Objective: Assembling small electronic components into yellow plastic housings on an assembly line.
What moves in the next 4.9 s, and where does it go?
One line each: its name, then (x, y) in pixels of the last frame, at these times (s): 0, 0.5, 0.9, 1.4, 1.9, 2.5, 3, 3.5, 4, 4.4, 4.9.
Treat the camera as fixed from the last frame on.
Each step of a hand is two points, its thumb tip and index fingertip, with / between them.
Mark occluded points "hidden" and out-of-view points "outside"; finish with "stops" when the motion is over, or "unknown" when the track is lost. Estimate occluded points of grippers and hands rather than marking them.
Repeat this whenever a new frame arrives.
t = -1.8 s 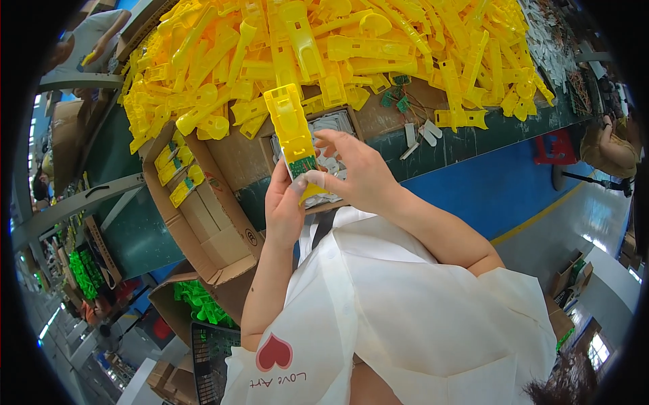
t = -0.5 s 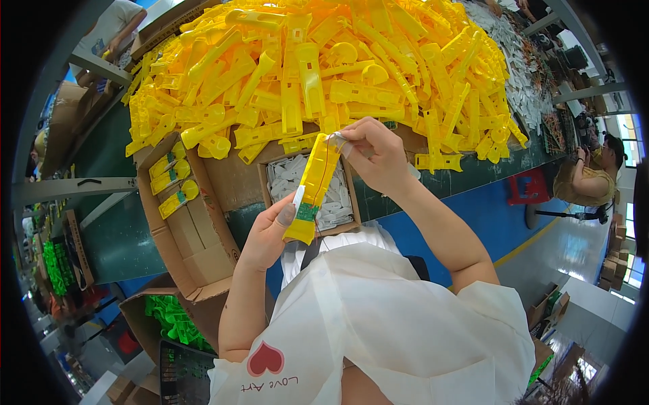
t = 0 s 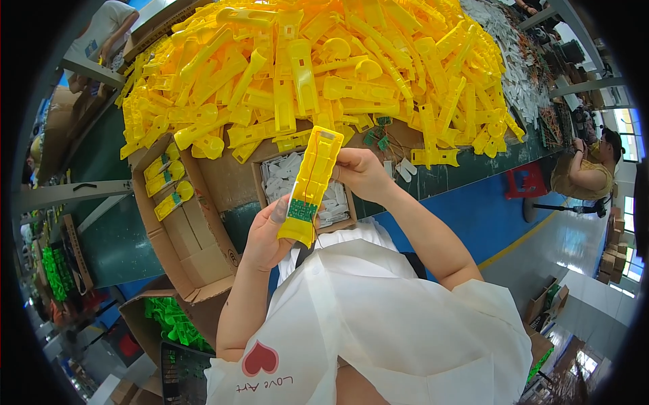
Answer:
yellow plastic housing with circuit board: (310, 185) (294, 173) (186, 232) (179, 215) stops
yellow plastic housing: (324, 119) (324, 119) (324, 119) (308, 126) (225, 193) (270, 199) (285, 199) (274, 193) (289, 162) (271, 146) (271, 175)
green circuit board with wires: (383, 143) (383, 143) (383, 143) (383, 143) (383, 143) (383, 143) (383, 143) (383, 143) (380, 129) (321, 162) (288, 206)
small white plastic button: hidden hidden hidden hidden hidden (296, 185) (290, 212) (272, 206) (288, 196) (276, 184) (262, 199)
left hand: (278, 201)/(309, 194) (267, 202)/(295, 187) (181, 230)/(186, 226) (210, 190)/(225, 197) (231, 194)/(226, 175) (294, 197)/(292, 192) (257, 188)/(297, 183) (296, 198)/(282, 182) (314, 184)/(301, 161) (307, 166)/(292, 148) (235, 166)/(280, 151)
right hand: (325, 170)/(315, 162) (297, 154)/(288, 147) (341, 175)/(338, 174) (310, 136)/(317, 147) (325, 188)/(332, 186) (312, 201)/(302, 194) (290, 213)/(297, 217) (323, 162)/(317, 175) (386, 134)/(385, 128) (329, 159)/(325, 160) (295, 210)/(307, 218)

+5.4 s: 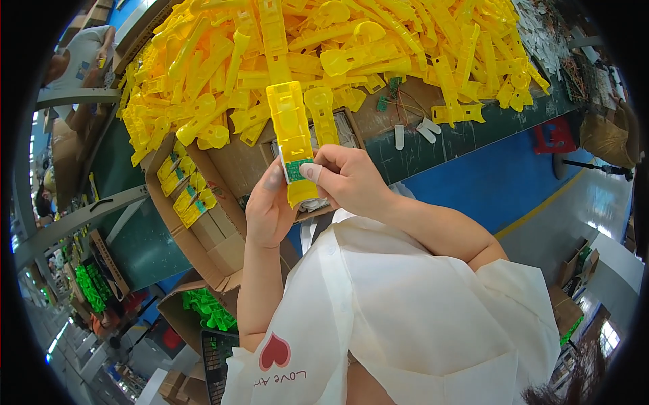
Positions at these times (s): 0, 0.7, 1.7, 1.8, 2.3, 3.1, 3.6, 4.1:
yellow plastic housing: (294, 144) (285, 154) (285, 175) (286, 165) (271, 152) (309, 166) (316, 161) (295, 147)
green circuit board with wires: (299, 170) (292, 180) (301, 213) (301, 205) (282, 174) (308, 189) (315, 197) (300, 178)
small white plastic button: (283, 168) (275, 171) (278, 215) (277, 207) (266, 172) (296, 180) (301, 188) (291, 173)
left hand: (262, 164)/(300, 148) (274, 186)/(288, 160) (297, 214)/(292, 194) (294, 203)/(291, 188) (275, 188)/(285, 152) (310, 198)/(311, 166) (316, 207)/(325, 182) (309, 183)/(302, 157)
right hand: (307, 168)/(318, 178) (300, 189)/(304, 176) (312, 207)/(298, 189) (312, 202)/(299, 187) (360, 193)/(349, 189) (344, 117)/(327, 106) (342, 137)/(316, 135) (317, 188)/(319, 175)

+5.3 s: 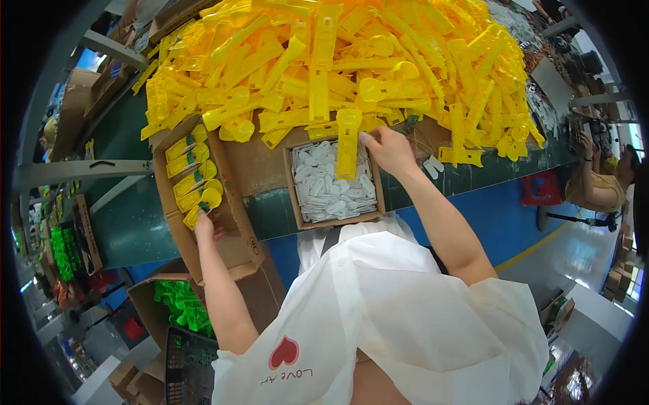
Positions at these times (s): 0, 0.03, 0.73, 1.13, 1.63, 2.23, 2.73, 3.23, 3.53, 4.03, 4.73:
yellow plastic housing: (203, 207) (204, 201) (216, 214) stops
yellow plastic housing: (347, 144) (352, 142) (271, 186) (294, 167) (296, 174) (311, 171) (298, 169) (282, 144) (293, 136) (301, 162) (317, 154)
green circuit board with wires: (204, 207) (205, 201) (223, 214) stops
green circuit board with wires: (402, 136) (402, 136) (402, 136) (402, 136) (402, 136) (402, 136) (403, 136) (376, 119) (337, 164) (320, 194) (318, 181)
small white plastic button: hidden hidden hidden (320, 175) (324, 166) (315, 188) (291, 186) (283, 180) (292, 177) (286, 184) (300, 173)
left hand: (198, 207)/(213, 217) (199, 206)/(212, 218) (279, 192)/(280, 177) (315, 181)/(303, 165) (315, 177)/(309, 167) (293, 174)/(322, 169) (309, 180)/(302, 173) (318, 168)/(297, 148) (327, 165)/(306, 147) (264, 158)/(308, 147) (284, 169)/(316, 159)
right hand: (364, 139)/(373, 136) (360, 139)/(368, 138) (343, 174)/(338, 170) (328, 176)/(326, 175) (330, 168)/(325, 165) (312, 192)/(319, 196) (400, 141)/(405, 137) (385, 121)/(382, 114) (344, 164)/(345, 160) (327, 195)/(336, 199) (322, 183)/(330, 188)

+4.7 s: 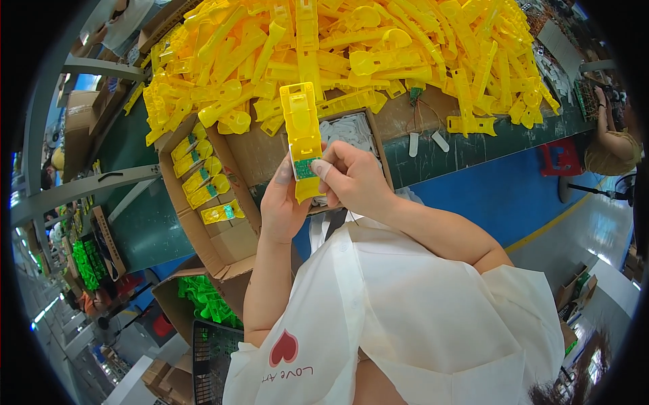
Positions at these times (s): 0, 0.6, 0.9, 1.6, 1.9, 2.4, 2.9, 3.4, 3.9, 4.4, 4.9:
yellow plastic housing: (304, 140) (301, 147) (303, 149) (304, 151) (300, 146) (297, 144) (295, 154) (321, 150) (316, 155) (300, 150) (293, 155)
green circuit board with wires: (306, 168) (305, 173) (305, 179) (311, 178) (310, 177) (311, 180) (315, 192) (317, 186) (312, 194) (302, 170) (295, 180)
small white plastic button: (292, 162) (289, 169) (290, 172) (295, 172) (293, 169) (287, 180) (287, 193) (307, 181) (301, 191) (290, 170) (292, 172)
left hand: (274, 160)/(308, 144) (279, 171)/(302, 151) (279, 176)/(303, 155) (289, 178)/(306, 157) (290, 178)/(300, 153) (302, 183)/(296, 156) (301, 190)/(295, 172) (317, 191)/(319, 164) (314, 204)/(309, 169) (287, 174)/(301, 155) (279, 180)/(304, 156)
right hand: (315, 169)/(324, 173) (311, 186)/(315, 164) (314, 189)/(320, 178) (318, 188)/(323, 173) (319, 189)/(320, 174) (322, 181)/(319, 182) (319, 192)/(327, 185) (326, 183)/(314, 159) (316, 194)/(306, 167) (313, 182)/(316, 157) (341, 194)/(326, 173)

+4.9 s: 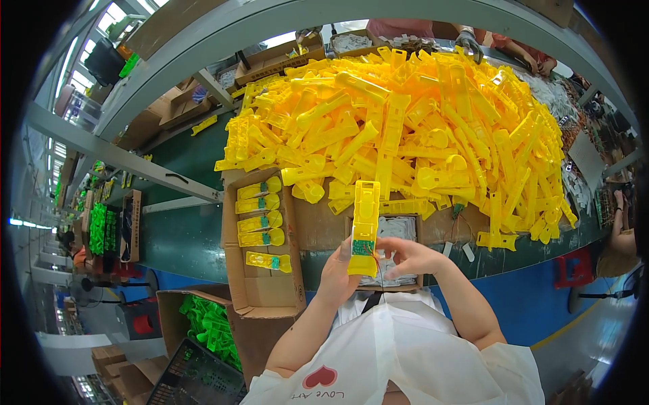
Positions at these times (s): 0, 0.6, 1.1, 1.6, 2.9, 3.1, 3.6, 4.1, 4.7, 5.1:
yellow plastic housing: (365, 228) (368, 234) (377, 237) (363, 237) (264, 273) stops
yellow plastic housing: (384, 174) (384, 174) (384, 174) (384, 174) (310, 228) (319, 244) (337, 246) (363, 237) (364, 242) (364, 243)
green circuit board with wires: (363, 247) (358, 252) (364, 258) (355, 262) (269, 275) stops
small white plastic button: (350, 240) (351, 242) (357, 247) (345, 253) hidden hidden hidden hidden hidden hidden
left hand: (342, 243)/(364, 231) (362, 252)/(365, 236) (361, 255)/(373, 243) (356, 263)/(361, 243) (322, 227)/(321, 221) (329, 243)/(331, 237) (352, 242)/(350, 243) (379, 248)/(377, 242) (341, 228)/(374, 234) (353, 235)/(376, 245)
right hand: (384, 269)/(375, 250) (403, 203)/(398, 195) (391, 225)/(382, 218) (373, 223)/(362, 223) (369, 233)/(372, 230) (374, 247)/(373, 242) (375, 239)/(377, 233) (386, 253)/(384, 246) (367, 251)/(371, 254) (365, 256)/(371, 259)

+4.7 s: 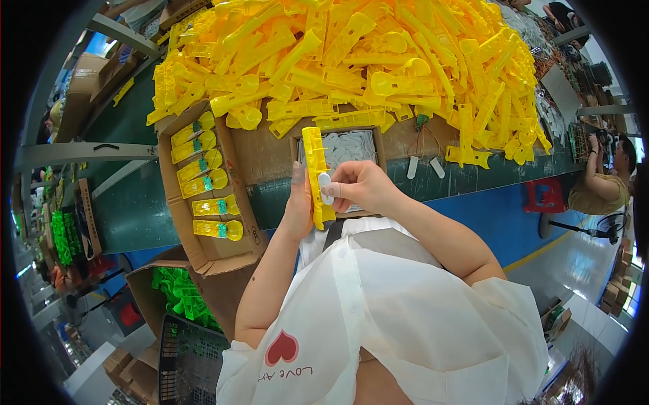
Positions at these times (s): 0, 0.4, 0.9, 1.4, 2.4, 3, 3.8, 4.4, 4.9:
yellow plastic housing: (318, 176) (319, 177) (298, 173) (301, 160) (302, 162) (307, 167) (306, 165) (312, 174) (311, 168)
green circuit board with wires: (422, 120) (422, 120) (422, 120) (435, 116) (343, 162) (313, 191) (313, 190) (313, 200) (315, 197)
small white plastic button: (326, 187) (325, 192) (296, 187) (300, 184) (289, 175) (296, 189) (297, 184) (302, 194) (302, 191)
left hand: (289, 164)/(330, 165) (305, 171)/(334, 177) (320, 182)/(308, 169) (325, 174)/(315, 159) (278, 150)/(311, 149) (281, 161)/(318, 155) (284, 160)/(315, 160) (287, 170)/(315, 176) (297, 191)/(315, 176)
right hand: (324, 187)/(330, 189) (322, 193)/(329, 195) (404, 144)/(401, 151) (435, 124)/(438, 118) (350, 160)/(355, 167) (321, 193)/(330, 196) (319, 197)/(323, 179) (317, 209)/(326, 195) (319, 206)/(327, 195)

